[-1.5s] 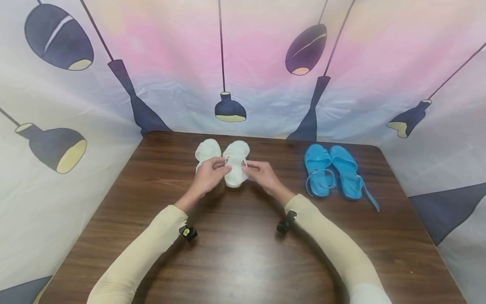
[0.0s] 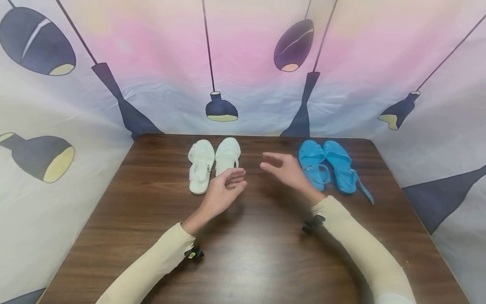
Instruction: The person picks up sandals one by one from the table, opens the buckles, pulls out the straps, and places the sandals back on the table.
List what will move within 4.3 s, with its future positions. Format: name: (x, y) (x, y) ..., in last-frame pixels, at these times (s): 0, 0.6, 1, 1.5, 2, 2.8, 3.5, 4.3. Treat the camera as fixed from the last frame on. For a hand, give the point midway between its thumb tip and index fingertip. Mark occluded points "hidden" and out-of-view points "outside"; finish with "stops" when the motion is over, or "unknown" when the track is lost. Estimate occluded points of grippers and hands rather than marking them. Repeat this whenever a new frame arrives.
blue sandal: (313, 165) (313, 165) (313, 165) (313, 166) (313, 166) (312, 166) (295, 170) (267, 196)
left hand: (239, 177) (280, 168) (298, 164) (303, 167) (304, 169) (302, 169) (283, 173) (255, 203)
right hand: (256, 159) (312, 159) (322, 163) (317, 166) (316, 167) (317, 165) (299, 169) (271, 197)

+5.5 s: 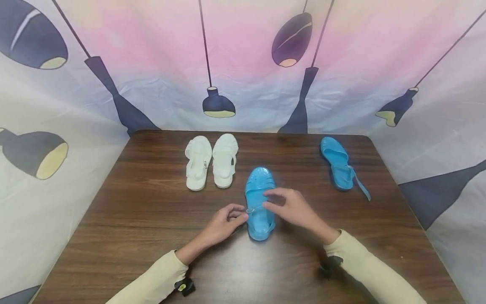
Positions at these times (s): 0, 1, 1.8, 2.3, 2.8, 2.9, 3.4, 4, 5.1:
right hand: (256, 200) (243, 213) stops

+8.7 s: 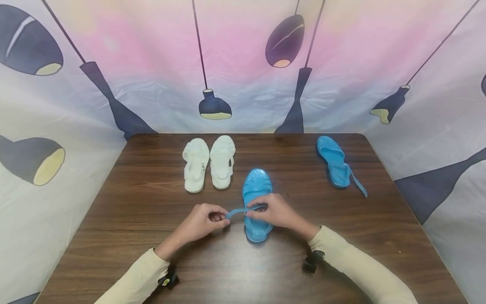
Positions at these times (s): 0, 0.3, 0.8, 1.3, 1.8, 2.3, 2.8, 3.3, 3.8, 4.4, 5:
left hand: (223, 221) (229, 214) (246, 210) (247, 213) (243, 212) stops
right hand: (241, 212) (246, 206) (247, 207) (248, 209) (252, 208) (251, 205) (246, 211) (251, 208) (259, 205) (245, 205) (247, 211)

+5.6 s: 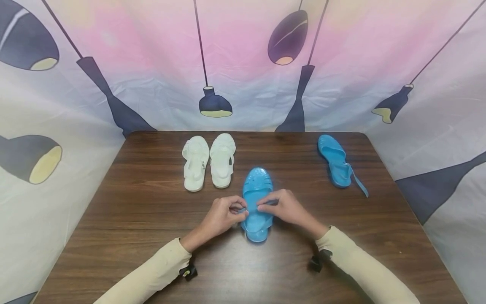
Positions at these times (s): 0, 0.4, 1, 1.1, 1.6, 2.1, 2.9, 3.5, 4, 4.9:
blue sandal: (257, 204) (258, 205) (258, 205) (258, 205) (257, 205) (258, 206) (258, 206) (257, 205) (258, 205) (276, 187)
left hand: (241, 212) (241, 212) (242, 213) (241, 213) (241, 213) (242, 211) (242, 213) (244, 215) (245, 214) (264, 194)
right hand: (251, 208) (259, 204) (260, 203) (262, 202) (260, 194) (249, 191) (265, 209) (260, 214) (260, 214) (278, 194)

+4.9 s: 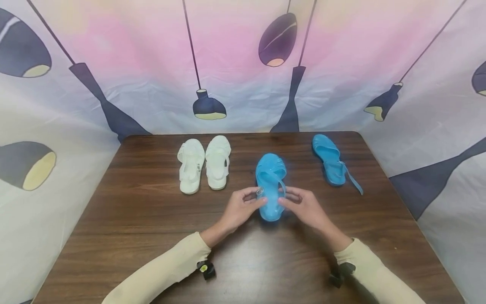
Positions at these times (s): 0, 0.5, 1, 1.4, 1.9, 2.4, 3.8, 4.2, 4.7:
blue sandal: (270, 187) (297, 164) (307, 153) (309, 154) (308, 158) stops
blue sandal: (330, 160) (330, 160) (330, 160) (331, 159) (331, 160) (334, 160) (337, 155) (322, 158) (292, 168)
left hand: (259, 194) (283, 170) (293, 158) (296, 157) (295, 160) (294, 162) (290, 163) (296, 166) (282, 170)
right hand: (273, 193) (298, 169) (330, 153) (334, 161) (337, 161) (341, 161) (347, 155) (334, 158) (299, 171)

